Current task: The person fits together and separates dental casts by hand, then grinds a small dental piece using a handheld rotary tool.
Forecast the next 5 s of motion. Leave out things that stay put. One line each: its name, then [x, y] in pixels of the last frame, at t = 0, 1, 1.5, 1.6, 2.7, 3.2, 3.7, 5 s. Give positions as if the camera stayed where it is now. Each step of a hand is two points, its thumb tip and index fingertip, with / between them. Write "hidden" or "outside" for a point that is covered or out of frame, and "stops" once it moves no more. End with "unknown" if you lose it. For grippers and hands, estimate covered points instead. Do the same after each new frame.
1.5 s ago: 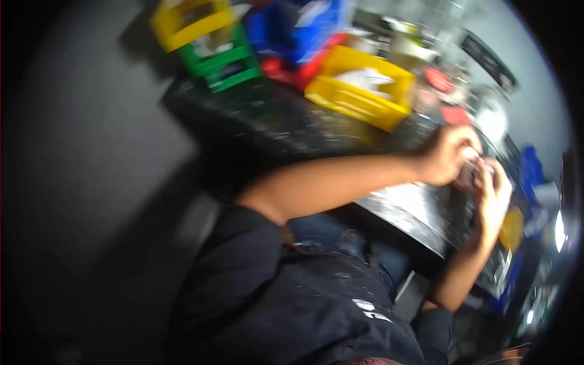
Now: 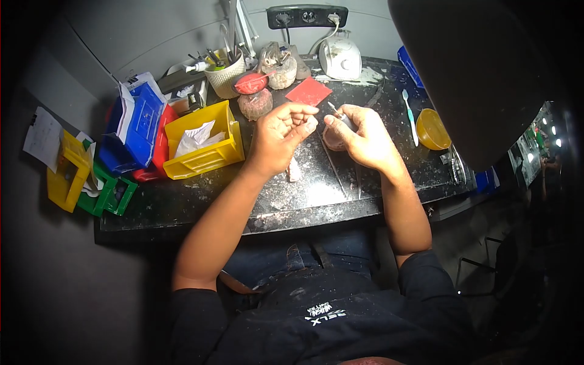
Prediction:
handheld rotary tool: [347, 121] [328, 126] [326, 126] [326, 127] [327, 125] [329, 126] [332, 125] [327, 128]
left hand: [314, 123]/[313, 112] [307, 119]/[307, 113] [306, 118]/[304, 110] [306, 118]/[304, 110] [307, 119]/[304, 110] [309, 120]/[304, 112] [307, 118]/[304, 110] [304, 120]/[301, 117]
right hand: [326, 118]/[340, 131] [305, 128]/[327, 133] [305, 126]/[326, 130] [305, 127]/[327, 130] [306, 127]/[326, 128] [307, 126]/[331, 131] [307, 123]/[333, 130] [307, 122]/[326, 130]

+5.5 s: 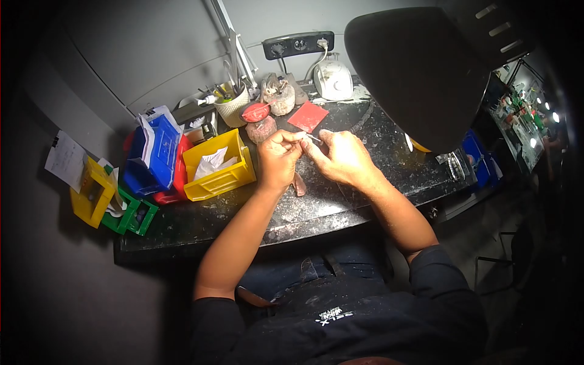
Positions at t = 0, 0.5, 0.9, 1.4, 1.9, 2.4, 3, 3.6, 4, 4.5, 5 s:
handheld rotary tool: [324, 145] [326, 145] [328, 145] [332, 142] [332, 142] [330, 144] [333, 135] [385, 164] stops
left hand: [304, 140]/[301, 137] [304, 139]/[303, 136] [304, 139]/[303, 133] [305, 140]/[303, 131] [304, 142]/[304, 132] [303, 145]/[303, 134] [302, 140]/[305, 129] [298, 139]/[301, 127] [307, 144]/[308, 134] [297, 137]/[294, 133] [354, 164]/[358, 156]
right hand: [306, 141]/[325, 147] [306, 141]/[325, 147] [306, 140]/[329, 146] [307, 146]/[329, 146] [306, 146]/[325, 145] [305, 147]/[324, 148] [317, 136]/[321, 128] [364, 140]/[370, 132] [364, 141]/[367, 136] [363, 150]/[370, 138] [400, 171]/[411, 157]

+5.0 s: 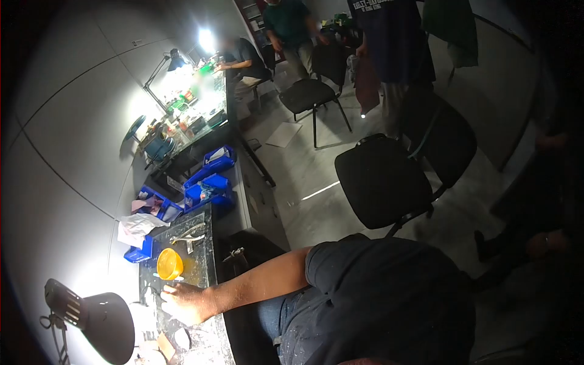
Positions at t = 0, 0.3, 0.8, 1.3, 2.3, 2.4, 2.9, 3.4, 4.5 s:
left hand: [176, 347]/[170, 345] [176, 336]/[170, 334] [179, 322]/[172, 318] [177, 330]/[168, 325] [169, 360]/[161, 357] [168, 364]/[160, 361] outside/[170, 364] outside/[171, 364] outside
right hand: [180, 315]/[170, 304] [194, 324]/[184, 312] [226, 298]/[223, 283] [343, 173]/[350, 169] [368, 251]/[363, 242] [365, 247]/[361, 239] [348, 213]/[349, 207] [280, 222]/[278, 224] outside

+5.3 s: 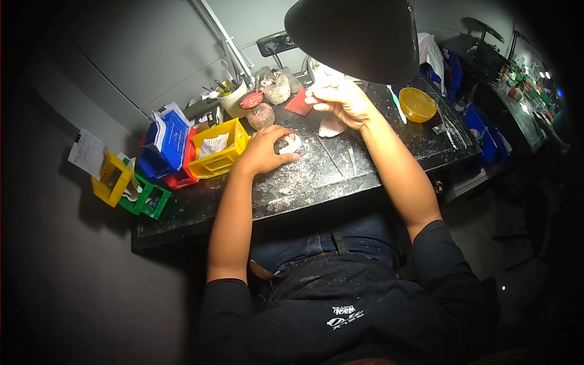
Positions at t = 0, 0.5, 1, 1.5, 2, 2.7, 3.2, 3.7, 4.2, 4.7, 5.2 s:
small dental piece: [308, 96] [304, 100] [286, 114] [286, 116] [290, 117] [293, 115] [294, 117] [294, 117] [297, 115] [297, 116] [295, 112]
horseshoe-shaped dental cast: [291, 143] [293, 127] [292, 127] [293, 128] [292, 127] [287, 122] [295, 125] [295, 125] [297, 125] [298, 127] [294, 121]
left hand: [295, 155]/[290, 132] [300, 139]/[284, 108] [303, 134]/[286, 104] [305, 137]/[286, 106] [306, 134]/[287, 106] [276, 116]/[284, 105] [299, 132]/[288, 106] [298, 131]/[288, 106] [293, 130]/[288, 105] [299, 132]/[290, 107] [302, 134]/[287, 103]
right hand: [320, 87]/[312, 86] [310, 97]/[305, 94] [293, 118]/[292, 107] [296, 116]/[291, 110] [297, 115]/[292, 109] [300, 113]/[292, 111] [299, 117]/[296, 114] [298, 114]/[295, 113] [304, 108]/[300, 112] [304, 111]/[299, 111] [298, 113]/[297, 106]

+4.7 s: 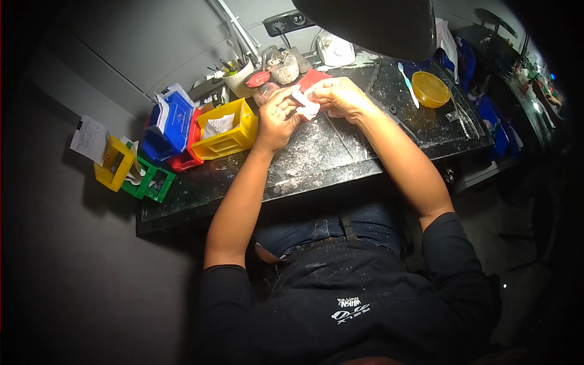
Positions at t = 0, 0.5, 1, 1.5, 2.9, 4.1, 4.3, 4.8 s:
handheld rotary tool: [394, 122] [394, 122] [394, 122] [394, 122] [394, 122] [394, 122] [394, 122] [386, 111]
small dental piece: [306, 96] [303, 91] [303, 95] [298, 104] [296, 104] [300, 101] [297, 102] [290, 96]
horseshoe-shaped dental cast: [307, 106] [303, 100] [295, 100] [290, 106] [297, 122] stops
left hand: [307, 112]/[298, 86] [311, 113]/[295, 82] [298, 109]/[289, 79] [290, 105]/[291, 86] [294, 105]/[298, 96] [297, 106]/[295, 95] [296, 101]/[295, 94] [289, 97]/[287, 87]
right hand: [313, 90]/[308, 90] [307, 92]/[305, 85] [304, 97]/[303, 86] [302, 105]/[300, 94] [298, 107]/[301, 102] [303, 102]/[302, 94] [301, 104]/[302, 94] [360, 100]/[370, 89]

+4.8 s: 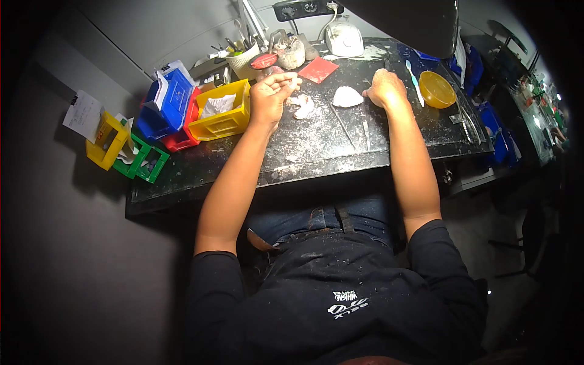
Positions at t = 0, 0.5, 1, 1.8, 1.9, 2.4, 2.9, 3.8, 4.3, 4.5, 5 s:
handheld rotary tool: [392, 106] [384, 85] [329, 76] [330, 77] [329, 76] [329, 77] [317, 79] stops
small dental piece: [297, 80] [296, 78] [305, 79] [309, 79] [308, 78] [310, 78] [297, 80] stops
left hand: [295, 81]/[294, 72] [299, 82]/[294, 70] [305, 82]/[294, 70] [307, 82]/[302, 74] [305, 81]/[301, 73] [305, 82]/[306, 76] [295, 79]/[296, 73] [292, 83]/[296, 78] stops
right hand: [366, 92]/[377, 82] [365, 73]/[378, 71] [308, 74]/[318, 72] [312, 79]/[312, 80] [312, 80]/[311, 81] [313, 81]/[313, 82] [293, 80]/[301, 96] [295, 84]/[315, 95] stops

